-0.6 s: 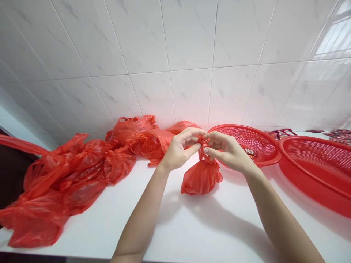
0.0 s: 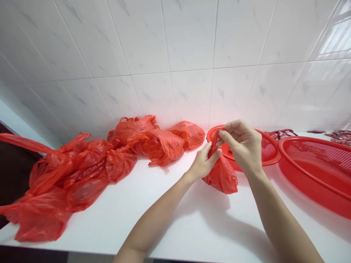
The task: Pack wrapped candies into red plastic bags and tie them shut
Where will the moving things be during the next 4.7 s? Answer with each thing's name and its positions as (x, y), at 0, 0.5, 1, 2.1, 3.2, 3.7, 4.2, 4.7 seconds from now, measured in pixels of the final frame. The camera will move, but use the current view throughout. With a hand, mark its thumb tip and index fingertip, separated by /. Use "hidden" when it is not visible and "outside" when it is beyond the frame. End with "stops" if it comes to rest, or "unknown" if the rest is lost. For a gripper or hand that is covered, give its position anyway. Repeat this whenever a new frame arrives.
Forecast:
small filled red plastic bag: (221, 172) (166, 181) (91, 181) (87, 190) stops
translucent red plastic bag: (155, 148) (155, 148) (155, 148) (158, 147) (161, 162) (183, 176) (204, 178) (207, 191)
left hand: (223, 148)/(222, 152) (164, 151)/(162, 160) (98, 152)/(84, 148) (160, 151)/(165, 149) (156, 167)/(159, 162) (182, 163)/(180, 162) (180, 168)/(180, 155) (196, 174)/(189, 158)
right hand: (220, 130)/(225, 134) (230, 147)/(227, 144) (237, 159)/(232, 158) (207, 194)/(207, 198) (177, 178)/(175, 162) (192, 170)/(186, 170) (216, 175)/(214, 172) (209, 175)/(207, 175)

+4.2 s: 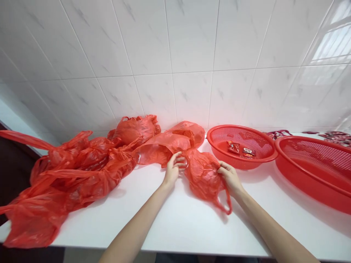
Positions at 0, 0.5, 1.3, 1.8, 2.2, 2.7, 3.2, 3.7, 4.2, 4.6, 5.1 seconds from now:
translucent red plastic bag: (204, 176) (207, 187) (211, 175) (200, 172) (203, 167) (203, 172) (203, 167) (203, 174) (207, 174) (201, 180) (208, 178)
left hand: (181, 166)/(181, 153) (197, 171)/(190, 155) (193, 168)/(194, 161) (181, 173)/(191, 168) (175, 170)/(186, 161) (179, 171)/(187, 161) (178, 175)/(187, 163) (176, 172)/(185, 164) (194, 172)/(201, 172) (190, 193)/(194, 171) (197, 186)/(202, 176)
right hand: (216, 172)/(214, 168) (210, 172)/(208, 172) (213, 169)/(213, 162) (212, 179)/(210, 174) (230, 173)/(221, 164) (217, 170)/(213, 162) (222, 173)/(216, 157) (223, 175)/(218, 164) (220, 172)/(216, 166) (217, 182)/(214, 160) (220, 160)/(217, 164)

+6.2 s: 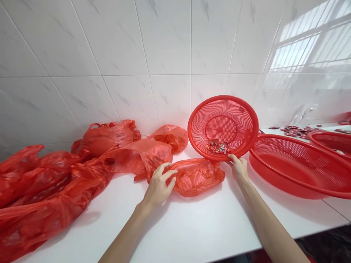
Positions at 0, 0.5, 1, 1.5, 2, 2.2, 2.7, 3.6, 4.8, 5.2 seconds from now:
translucent red plastic bag: (196, 178) (198, 180) (205, 188) (205, 186) (203, 185) (202, 184) (202, 184) (194, 183) stops
small red plastic colander: (223, 129) (224, 124) (208, 117) (210, 115) (226, 109) (222, 124) (220, 140) (217, 142) stops
red and gold candy packet: (213, 145) (207, 143) (201, 143) (194, 183) (193, 176) (193, 176) (193, 176) (193, 176) (190, 175) (193, 177)
dark red candy with white label: (223, 148) (216, 146) (204, 151) (199, 171) hidden hidden hidden hidden hidden hidden
left hand: (173, 176)/(178, 172) (174, 184)/(178, 169) (181, 182)/(178, 165) (182, 181)/(178, 164) (180, 181)/(176, 164) (179, 181)/(176, 164) (179, 182)/(176, 164) (168, 181)/(168, 159) (182, 176)/(185, 169) (188, 176)/(191, 175)
right hand: (227, 154)/(230, 155) (226, 156)/(233, 155) (222, 154)/(225, 148) (223, 154)/(225, 145) (227, 154)/(232, 147) (224, 155)/(228, 155) (226, 151)/(227, 158) (206, 193)/(197, 172) (196, 176)/(192, 172) (199, 173)/(196, 161)

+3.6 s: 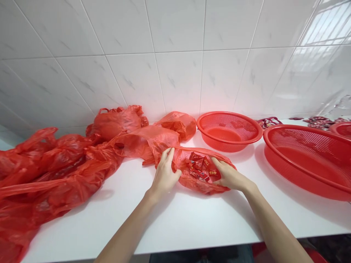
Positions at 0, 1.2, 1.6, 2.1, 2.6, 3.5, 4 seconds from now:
red and gold candy packet: (199, 162) (197, 164) (202, 167) (195, 170) (202, 167) (195, 170) (200, 155)
left hand: (175, 168)/(175, 147) (189, 164)/(192, 157) (195, 165)/(198, 164) (190, 161)/(192, 162) (197, 165)/(195, 167) (190, 162)/(186, 166) (184, 157)/(185, 158)
right hand: (213, 182)/(204, 161) (203, 165)/(199, 161) (207, 163)/(205, 150) (199, 166)/(201, 170) (208, 157)/(208, 159) (203, 166)/(205, 170) (206, 164)/(211, 170)

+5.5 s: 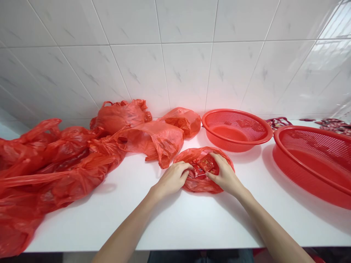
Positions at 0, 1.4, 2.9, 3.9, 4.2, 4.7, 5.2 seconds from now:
dark red candy with white label: hidden (200, 166) (208, 169) (203, 164) (205, 163) (205, 163) (205, 158)
left hand: (187, 173)/(195, 174) (194, 168)/(201, 163) (202, 170)/(204, 171) (199, 162)/(198, 169) (206, 169)/(207, 175) (204, 169)/(208, 174) (198, 179)/(197, 164)
right hand: (206, 172)/(206, 152) (203, 171)/(203, 160) (209, 162)/(209, 165) (208, 162)/(207, 170) (210, 161)/(210, 170) (211, 160)/(212, 169) (210, 158)/(207, 159)

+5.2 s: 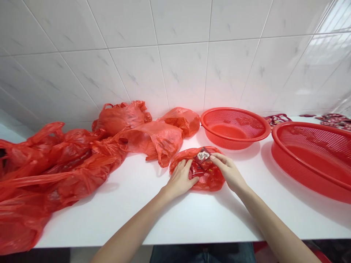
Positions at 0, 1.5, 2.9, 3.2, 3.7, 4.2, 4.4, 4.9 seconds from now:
translucent red plastic bag: (200, 169) (200, 169) (200, 163) (199, 164) (201, 164) (201, 167) (200, 168) (205, 162)
small red candy with black and white print: hidden (203, 167) (194, 167) (194, 167) (183, 164) (181, 166) (180, 167) hidden
left hand: (197, 177)/(196, 162) (202, 168)/(204, 164) (177, 158)/(186, 148) (171, 155)/(177, 146) (173, 152)/(174, 143) (170, 155)/(171, 161) (173, 159)/(173, 167) (171, 135)/(175, 134)
right hand: (208, 156)/(205, 157) (204, 161)/(204, 165) (214, 174)/(206, 171) (225, 155)/(219, 154) (232, 145)/(231, 147) (234, 145)/(232, 148) (234, 146)/(232, 146) (241, 127)/(237, 125)

